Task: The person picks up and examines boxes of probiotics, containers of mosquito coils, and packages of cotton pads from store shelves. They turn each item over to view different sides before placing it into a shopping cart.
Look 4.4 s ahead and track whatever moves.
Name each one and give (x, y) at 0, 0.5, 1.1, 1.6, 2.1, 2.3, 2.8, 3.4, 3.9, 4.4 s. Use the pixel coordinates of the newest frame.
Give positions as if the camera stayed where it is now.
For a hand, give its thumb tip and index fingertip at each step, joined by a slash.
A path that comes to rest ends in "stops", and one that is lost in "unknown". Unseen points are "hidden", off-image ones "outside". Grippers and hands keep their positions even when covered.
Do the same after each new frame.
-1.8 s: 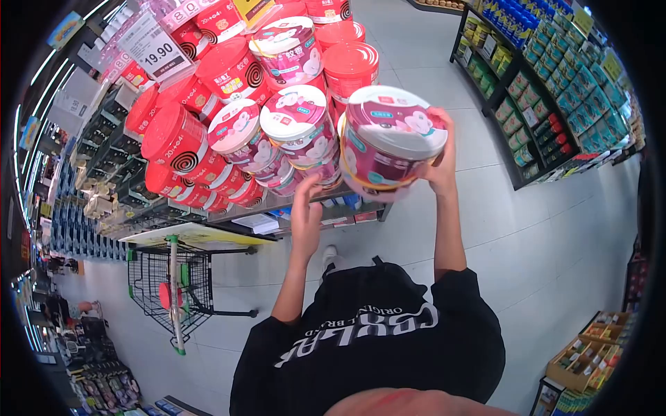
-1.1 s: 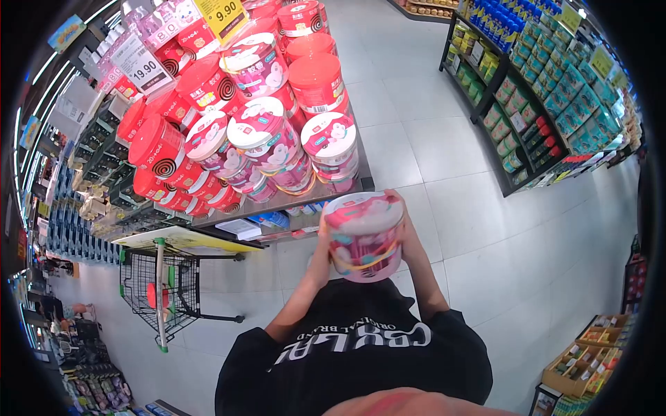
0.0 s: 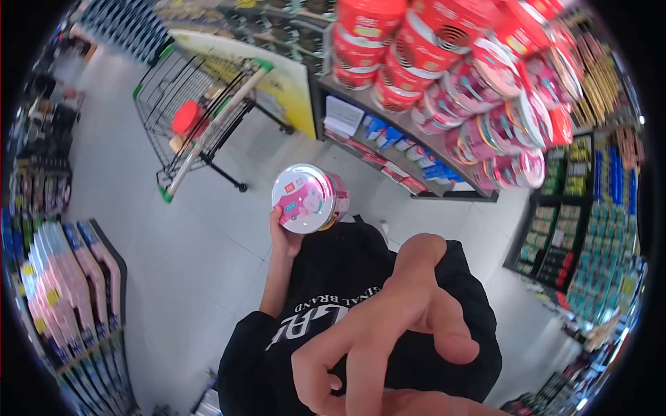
pink mosquito coil tub with white lid: (309, 198) (183, 175) (167, 100) (137, 101) stops
shopping cart with green trim: (198, 109) (198, 109) (184, 98) (163, 88) (144, 85) (142, 84) (146, 87) (146, 87) (146, 87) (138, 86)
dark green cotton pad pack: (177, 141) (177, 141) (166, 141) (160, 141) (144, 137) (143, 137) (118, 111) (186, 61) (195, 55) outside
left hand: (276, 206)/(294, 194) (166, 199)/(179, 182) (158, 114)/(165, 119) (166, 138)/(151, 138) (149, 133)/(136, 135) (147, 137)/(138, 138) (114, 118)/(114, 110) (173, 64)/(186, 58) (180, 71)/(192, 65) (159, 101)/(160, 93)
right hand: (488, 336)/outside (113, 139)/(99, 221) (210, 99)/(219, 99) (180, 97)/(187, 95) (158, 95)/(166, 91) (160, 93)/(165, 90) (161, 80)/(167, 70) (181, 69)/(209, 56) (184, 60)/(213, 34) outside

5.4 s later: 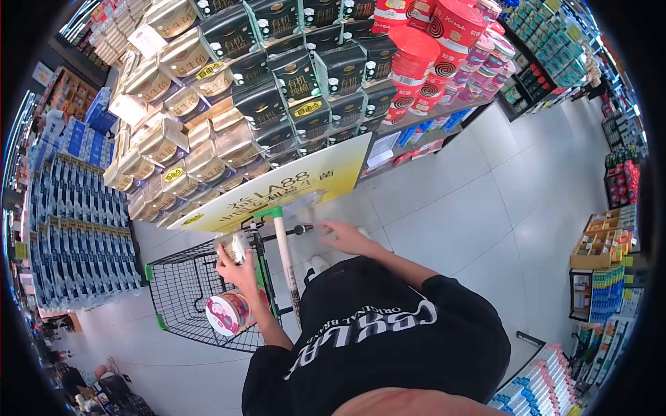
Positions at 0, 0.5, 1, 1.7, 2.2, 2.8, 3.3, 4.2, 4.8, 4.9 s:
pink mosquito coil tub with white lid: (229, 313) (229, 313) (229, 311) (240, 330) (269, 274) (310, 243) (392, 213) (472, 174) (489, 121) (495, 121)
gold probiotic pack: (232, 250) (236, 195) (190, 137) (229, 137) stops
left hand: (251, 253)/(223, 244) (269, 278)/(245, 273) (222, 327)/(230, 319) (233, 354)/(236, 333) (239, 310)/(225, 291) (270, 245)/(284, 232) (362, 188)/(379, 190) (457, 142)/(468, 159) (472, 97)/(484, 113) (484, 97)/(490, 107)
right hand: (322, 240)/(319, 223) (243, 208)/(227, 174) (190, 143)/(180, 122) (249, 307)/(224, 292) (259, 244)/(254, 252) (333, 219)/(320, 213) (432, 205)/(405, 201) (484, 183)/(504, 177) (510, 124)/(511, 126) (516, 133)/(506, 134)

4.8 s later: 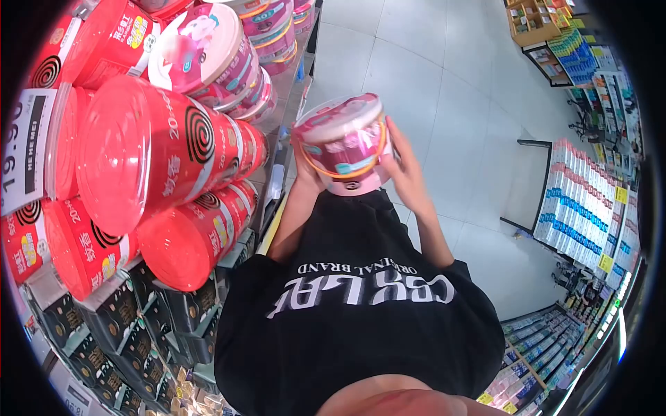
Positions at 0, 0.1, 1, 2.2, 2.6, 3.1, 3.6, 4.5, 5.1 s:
pink mosquito coil tub with white lid: (344, 144) (353, 127) outside hidden hidden hidden hidden hidden hidden
red mosquito coil tub: (321, 359) (321, 359) (321, 359) (321, 359) (321, 361) (316, 399) (326, 386) (320, 339) (313, 309)
left hand: (292, 128)/(327, 116) (308, 121)/(328, 103) (318, 58)/(303, 55) (341, 369)/(342, 375) (314, 357)/(322, 371) (327, 414)/(308, 405) (329, 399)/(317, 385) (319, 384)/(296, 357) (310, 334)/(277, 316)
right hand: (385, 154)/(385, 125) (401, 128)/(382, 119) outside (326, 368)/(325, 370) (321, 362)/(319, 361) (303, 395)/(299, 391) (338, 398)/(309, 395) (300, 315)/(295, 326) (335, 334)/(324, 271)

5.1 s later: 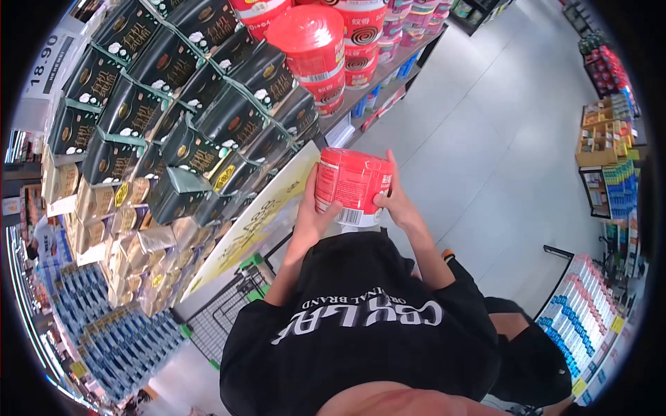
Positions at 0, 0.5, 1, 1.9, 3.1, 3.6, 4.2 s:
red mosquito coil tub: (353, 185) (332, 26) (301, 13) stops
shopping cart with green trim: (229, 312) (229, 312) (229, 312) (244, 330) (220, 373) stops
gold probiotic pack: (161, 211) (161, 211) (161, 211) (161, 211) (182, 280) (245, 322) (246, 304)
left hand: (339, 198)/(316, 164) (305, 199)/(308, 182) (314, 209)/(317, 196) (289, 332)/(279, 335) (238, 352)/(221, 353) (257, 345)/(225, 351) (253, 311)/(238, 316)
right hand: (374, 198)/(386, 151) (312, 66)/outside (333, 111)/(360, 76) (274, 318)/(260, 306) (158, 307)/(151, 297) (230, 322)/(225, 315) (173, 240)/(148, 224)

